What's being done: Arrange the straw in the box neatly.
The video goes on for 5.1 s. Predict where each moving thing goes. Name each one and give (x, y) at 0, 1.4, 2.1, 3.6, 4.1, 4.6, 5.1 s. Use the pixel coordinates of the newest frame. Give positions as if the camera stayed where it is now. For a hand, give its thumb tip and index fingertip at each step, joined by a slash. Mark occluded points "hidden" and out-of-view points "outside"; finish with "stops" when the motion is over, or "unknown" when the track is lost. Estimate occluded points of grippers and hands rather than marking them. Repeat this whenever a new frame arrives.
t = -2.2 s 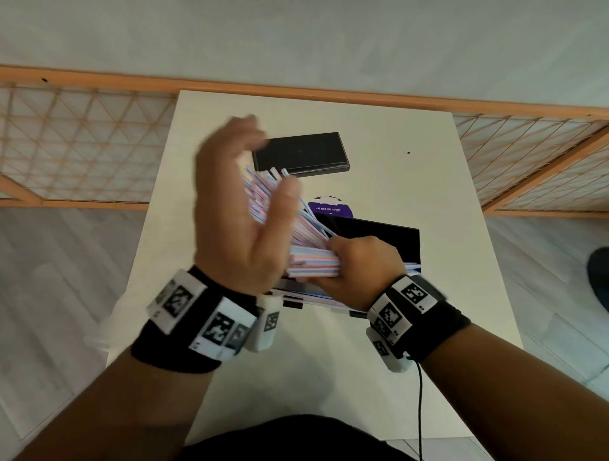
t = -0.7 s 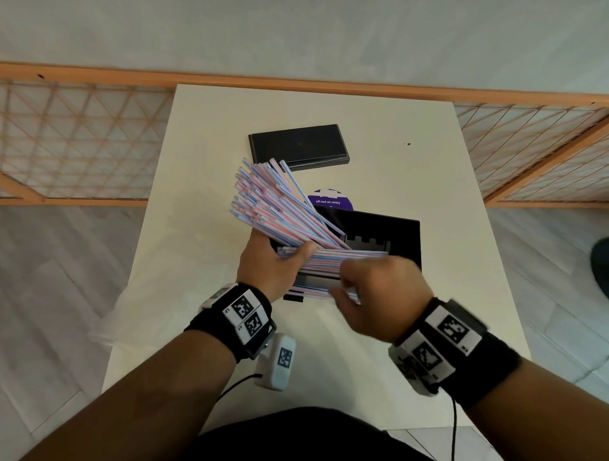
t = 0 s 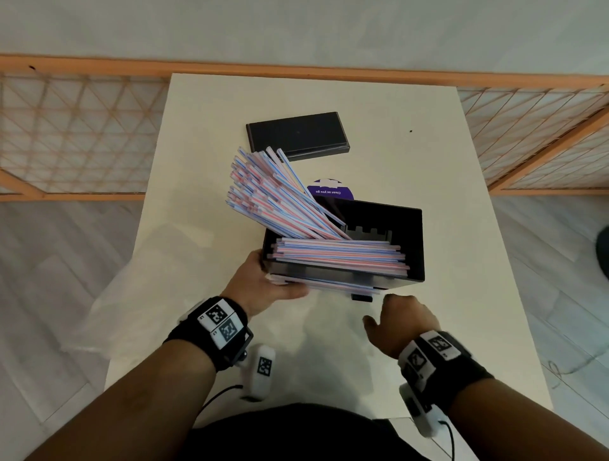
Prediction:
small bunch of a few striped straws: (325, 285) (323, 292) (317, 294) (322, 240) hidden hidden hidden
left hand: (308, 282)/(287, 258) (282, 284)/(281, 283) (283, 284)/(283, 281) (308, 239)/(318, 224) (275, 159)/(273, 164) (263, 172)/(247, 177) (298, 192)/(270, 177)
right hand: (365, 314)/(384, 313) (360, 294)/(369, 287) (355, 305)/(353, 304) (337, 250)/(362, 254) (329, 262)/(346, 254) (318, 244)/(346, 253) (309, 247)/(337, 237)

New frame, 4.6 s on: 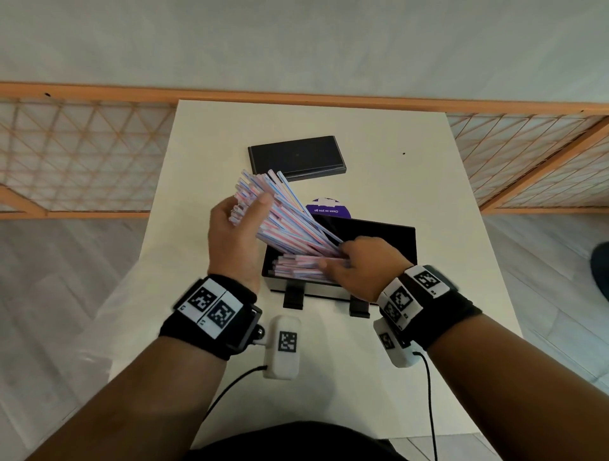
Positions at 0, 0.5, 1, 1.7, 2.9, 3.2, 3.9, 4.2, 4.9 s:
bundle of pink and blue striped straws: (293, 231) (299, 234) (306, 215) (298, 232) (307, 236) (299, 230) (305, 233) (302, 228) (310, 236)
left hand: (267, 194)/(251, 197) (299, 212)/(272, 198) (329, 220)/(314, 194) (264, 191)/(262, 194) (304, 212)/(298, 213) (311, 233)/(306, 230) (297, 217)/(290, 212) (308, 227)/(283, 224) (313, 246)/(308, 256)
right hand: (318, 261)/(344, 270) (309, 264)/(335, 254) (304, 256)/(325, 235) (311, 262)/(348, 239) (321, 288)/(331, 266) (310, 302)/(315, 254) (291, 286)/(325, 257) (285, 285)/(312, 258) (331, 295)/(347, 265)

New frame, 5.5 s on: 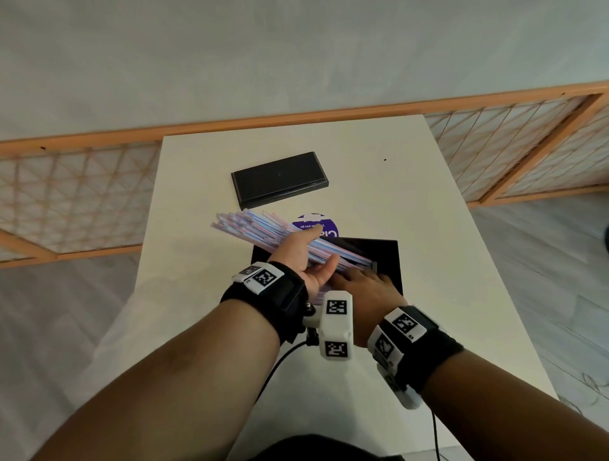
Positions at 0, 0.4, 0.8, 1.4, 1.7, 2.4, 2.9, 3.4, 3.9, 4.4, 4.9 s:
bundle of pink and blue striped straws: (290, 238) (288, 241) (288, 239) (284, 238) (285, 236) (288, 231) (300, 249) (297, 257) (299, 257) (301, 257) (304, 260)
left hand: (332, 224)/(325, 240) (325, 225)/(331, 243) (326, 224)/(334, 249) (323, 222)/(325, 239) (325, 226)/(319, 234) (322, 219)/(313, 234) (324, 233)/(320, 242) (261, 197)/(253, 204) (278, 215)/(270, 224) (236, 209)/(253, 222) (256, 216)/(257, 222)
right hand: (326, 320)/(327, 275) (328, 300)/(347, 258) (314, 306)/(332, 252) (313, 302)/(330, 244) (322, 306)/(334, 248) (326, 309)/(331, 241) (330, 308)/(339, 252) (304, 299)/(330, 242) (292, 282)/(304, 249) (291, 281)/(329, 253) (285, 293)/(322, 267)

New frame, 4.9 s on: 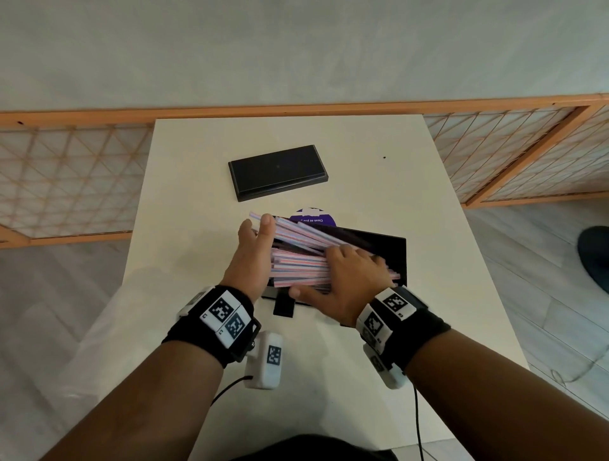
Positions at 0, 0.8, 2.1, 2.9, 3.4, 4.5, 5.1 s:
left hand: (266, 207)/(260, 214) (247, 218)/(243, 234) (223, 235)/(221, 224) (240, 258)/(236, 254) (249, 260)/(246, 260) (247, 256)/(243, 255) (284, 167)/(296, 164)
right hand: (290, 288)/(325, 262) (295, 281)/(329, 263) (305, 300)/(328, 268) (307, 305)/(327, 261) (308, 302)/(323, 265) (312, 300)/(325, 266) (317, 304)/(330, 269)

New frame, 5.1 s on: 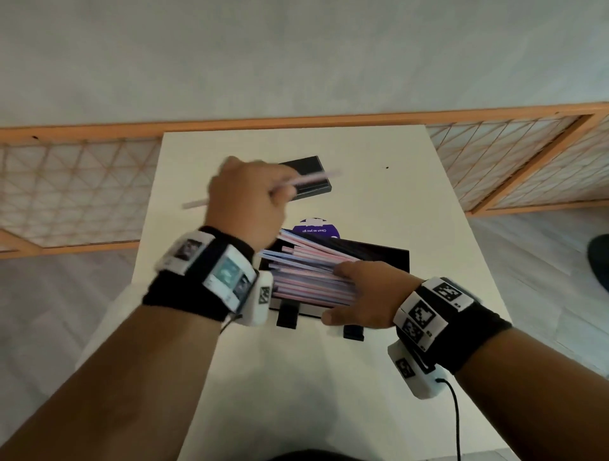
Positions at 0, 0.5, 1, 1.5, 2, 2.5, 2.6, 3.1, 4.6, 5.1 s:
bundle of pink and blue striped straws: (314, 272) (328, 258) (315, 270) (314, 272) (328, 271) (333, 271) (332, 273) (323, 273) (336, 297) (336, 303)
open black plastic box: (335, 279) (334, 282) (335, 281) (335, 280) (337, 277) (338, 276) (338, 276) (338, 276) (337, 292) (338, 294)
left hand: (286, 181)/(298, 177) (335, 278)/(339, 279) (276, 203)/(270, 228) (285, 222)/(271, 230) (334, 244)/(326, 238) (323, 236)/(317, 235) (320, 240)/(313, 241) (310, 239)/(305, 248) (328, 339)/(332, 286) (335, 334)/(330, 290)
right hand: (319, 316)/(333, 281) (330, 312)/(338, 284) (308, 317)/(334, 271) (307, 316)/(332, 273) (326, 322)/(340, 271) (334, 310)/(348, 266) (329, 308)/(348, 257) (307, 314)/(338, 266) (327, 347)/(337, 285) (333, 338)/(338, 291)

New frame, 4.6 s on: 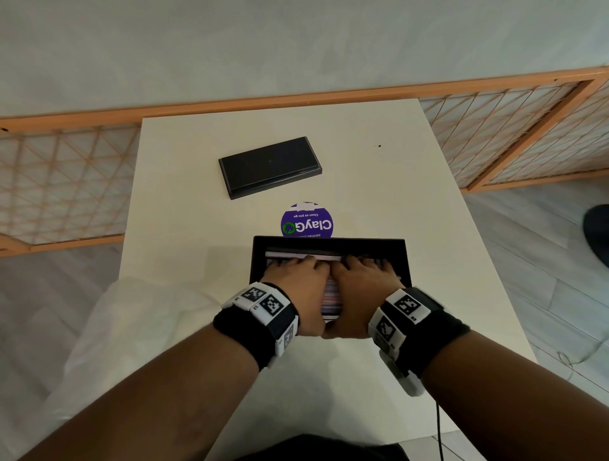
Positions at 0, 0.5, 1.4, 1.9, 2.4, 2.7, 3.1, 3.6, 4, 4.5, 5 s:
bundle of pink and blue striped straws: (329, 283) (330, 290) (326, 284) (326, 284) (324, 283) (325, 281) (324, 278) (322, 265) (324, 276) stops
left hand: (323, 326)/(325, 272) (329, 321)/(322, 276) (316, 319)/(309, 282) (319, 318)/(311, 281) (319, 318)/(311, 283) (320, 317)/(311, 279) (320, 317)/(312, 276) (325, 320)/(327, 278) (313, 319)/(305, 287) stops
right hand: (321, 334)/(330, 271) (327, 325)/(331, 277) (331, 324)/(337, 287) (326, 323)/(333, 282) (325, 323)/(332, 283) (327, 320)/(331, 276) (326, 321)/(328, 270) (326, 323)/(327, 287) (329, 321)/(336, 284) (329, 323)/(335, 285) (328, 322)/(333, 289)

